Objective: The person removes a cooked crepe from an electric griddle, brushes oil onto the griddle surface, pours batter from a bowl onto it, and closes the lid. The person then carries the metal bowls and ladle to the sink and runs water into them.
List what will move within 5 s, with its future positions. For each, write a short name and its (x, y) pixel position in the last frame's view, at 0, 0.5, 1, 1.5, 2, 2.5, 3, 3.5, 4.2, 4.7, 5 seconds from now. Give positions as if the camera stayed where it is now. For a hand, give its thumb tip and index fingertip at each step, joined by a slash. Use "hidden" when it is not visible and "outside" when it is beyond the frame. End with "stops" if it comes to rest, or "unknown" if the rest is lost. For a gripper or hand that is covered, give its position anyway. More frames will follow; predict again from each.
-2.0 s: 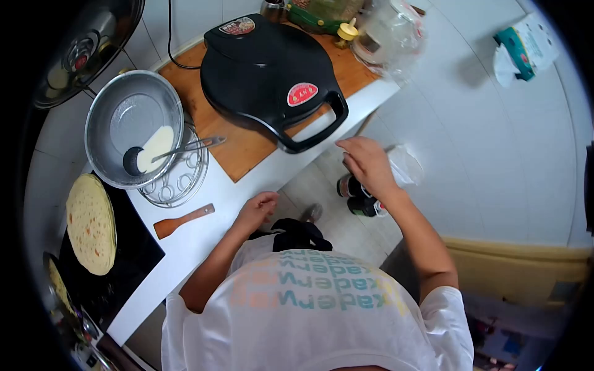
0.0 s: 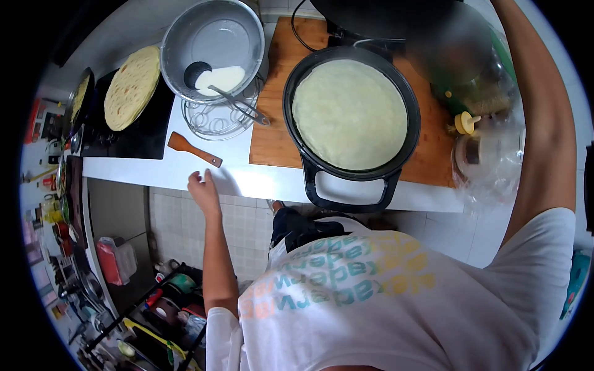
wooden spatula: (193, 150) (191, 151) (242, 153) (420, 178) (423, 176) (437, 157) (429, 145) (423, 153) (402, 162) (445, 120) (361, 38)
large round crepe: (350, 115) (350, 115) (350, 115) (350, 115) (350, 115) (350, 115) (350, 115) (349, 111) (358, 120) (380, 72) (263, 27)

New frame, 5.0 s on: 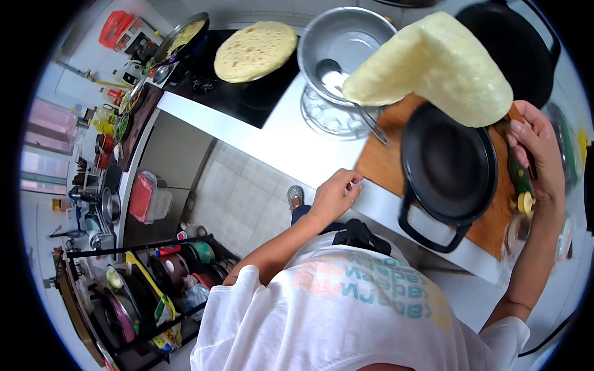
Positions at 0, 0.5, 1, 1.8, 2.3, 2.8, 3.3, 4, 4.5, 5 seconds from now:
wooden spatula: (513, 115) (260, 22) (275, 23) (289, 25) (281, 34) (274, 17) (281, 31) (245, 63) (245, 61) (237, 58)
large round crepe: (432, 65) (263, 3) (256, 50) (263, 57) (262, 57) (258, 53) (257, 53) (257, 52) (257, 53) (254, 49)
left hand: (359, 187)/(358, 179) (226, 121)/(227, 116) (211, 60)/(209, 61) (218, 44)/(213, 44) (208, 54)/(202, 54) (220, 39)/(220, 36) (227, 64)/(225, 60) (233, 74)/(231, 69) (235, 72)/(234, 68) (231, 64)/(229, 62)
right hand: (508, 117)/(502, 108) (271, 25)/(266, 20) (276, 38)/(282, 39) (281, 38)/(291, 36) (284, 41)/(291, 40) (273, 26)/(278, 27) (277, 46)/(283, 45) (258, 66)/(260, 58) (256, 67)/(259, 59) (251, 57)/(252, 51)

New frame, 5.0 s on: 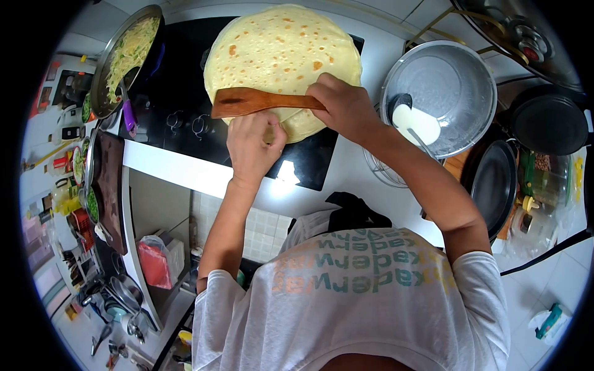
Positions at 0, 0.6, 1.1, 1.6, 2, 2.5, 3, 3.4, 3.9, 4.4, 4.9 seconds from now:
wooden spatula: (271, 101) (294, 74) (305, 92) stops
oil jar with yellow rim: (526, 203) (526, 203) (526, 203) (526, 203) (526, 203) (524, 199) (532, 227) (512, 251) (501, 230) (489, 229) (485, 233)
yellow oil brush: (531, 203) (531, 203) (531, 203) (531, 203) (531, 203) (529, 197) (539, 230) (525, 257) (535, 231) (506, 223) (502, 219)
left hand: (275, 125)/(273, 123) (288, 155)/(285, 146) (382, 199)/(386, 193) (431, 226)/(429, 224) (449, 234)/(449, 233) (450, 247)/(449, 246) (502, 245)/(511, 229) (504, 257)/(517, 232) (497, 240)/(506, 220) (488, 240)/(493, 220) (486, 245)/(490, 225)
right hand: (315, 111)/(315, 98) (330, 104)/(327, 84) (460, 215)/(463, 210) (523, 257)/(524, 254) (530, 211)/(532, 211) (524, 193)/(530, 199) (533, 229)/(540, 220) (519, 257)/(524, 243) (539, 224)/(535, 219) (511, 215)/(508, 211) (506, 212)/(502, 209)

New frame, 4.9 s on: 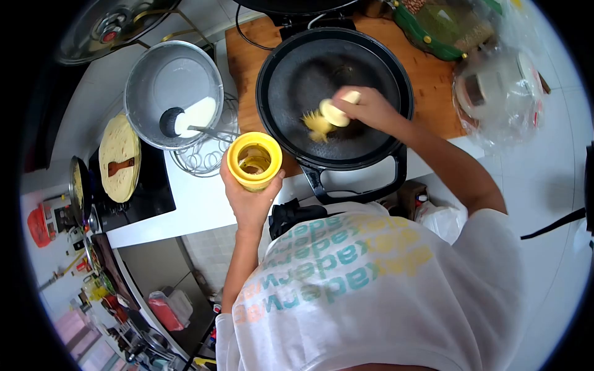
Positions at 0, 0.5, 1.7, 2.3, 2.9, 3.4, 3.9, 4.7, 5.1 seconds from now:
oil jar with yellow rim: (254, 161) (250, 169) (243, 183) (256, 186) (265, 184) (304, 152) (352, 149) (439, 103) (430, 91)
yellow oil brush: (333, 113) (336, 109) (348, 116) (366, 102) (387, 65) (422, 84) (372, 147) (446, 99) (437, 88)
left hand: (281, 174)/(236, 149) (278, 180)/(229, 156) (269, 188)/(222, 168) (285, 191)/(235, 167) (294, 192)/(244, 166) (325, 171)/(295, 134) (366, 171)/(343, 123) (327, 169)/(319, 138) (177, 169)/(171, 165)
right hand: (341, 100)/(340, 99) (345, 94)/(344, 94) (350, 101)/(350, 101) (366, 85)/(364, 88) (387, 58)/(386, 59) (433, 77)/(422, 76) (374, 153)/(379, 105) (432, 108)/(449, 93) (436, 104)/(455, 85)

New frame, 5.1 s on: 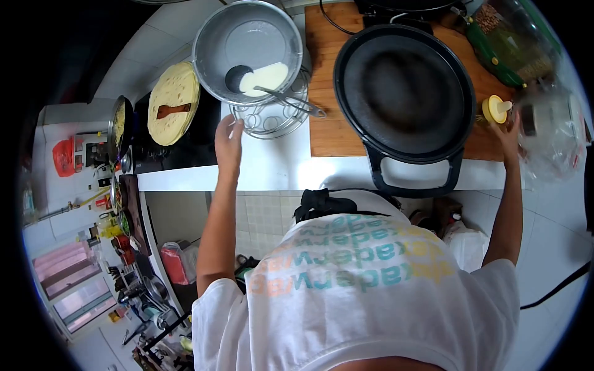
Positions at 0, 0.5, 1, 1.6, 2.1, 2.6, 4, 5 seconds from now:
large metal batter bowl: (248, 53) (248, 53) (247, 51) (293, 30) (386, 30) (412, 27) (462, 50) (458, 47)
long-handled metal ladle: (274, 93) (274, 93) (267, 93) (303, 105) (368, 109) (394, 114) (438, 115) (427, 116)
left hand: (240, 121)/(233, 116) (218, 86)/(221, 88) (222, 88)/(226, 89) (248, 83)/(251, 82) (326, 70)/(323, 62) (350, 56)/(344, 44) (383, 61)/(378, 22) (386, 63)/(373, 30)
right hand: (494, 123)/(513, 110) (352, 129)/(352, 110) (301, 115)/(305, 109) (342, 150)/(352, 153) (408, 170)/(407, 177) (430, 182)/(426, 186) (454, 177)/(440, 192) (452, 181)/(438, 198)

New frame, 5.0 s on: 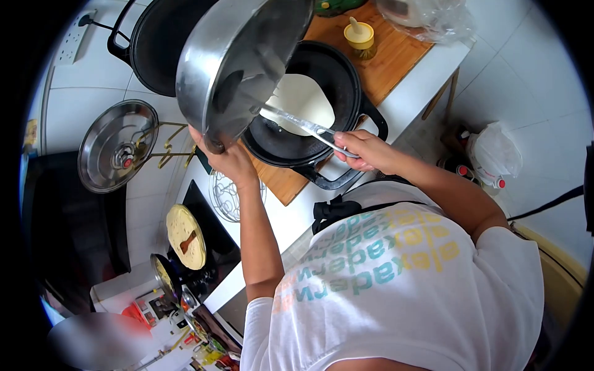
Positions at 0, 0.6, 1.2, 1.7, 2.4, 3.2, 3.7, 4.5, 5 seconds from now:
large metal batter bowl: (241, 65) (225, 74) (231, 71) (220, 78) (229, 69) (222, 74) (229, 70) (221, 71) (192, 81)
long-handled metal ladle: (288, 117) (304, 110) (278, 111) (303, 99) (298, 88) (303, 106) (322, 91) (319, 84) (308, 82)
left hand: (221, 129)/(198, 123) (213, 134)/(197, 128) (210, 136)/(200, 130) (209, 143)/(196, 137) (215, 138)/(191, 133) (216, 142)/(207, 135) (217, 135)/(198, 130) (219, 134)/(192, 135) (213, 136)/(203, 133)
right hand: (341, 136)/(348, 158) (356, 132)/(363, 153) (335, 123)/(349, 143) (355, 119)/(363, 143) (346, 118)/(352, 142) (349, 127)/(354, 151) (358, 116)/(359, 142) (361, 125)/(365, 151) (361, 128)/(364, 155)

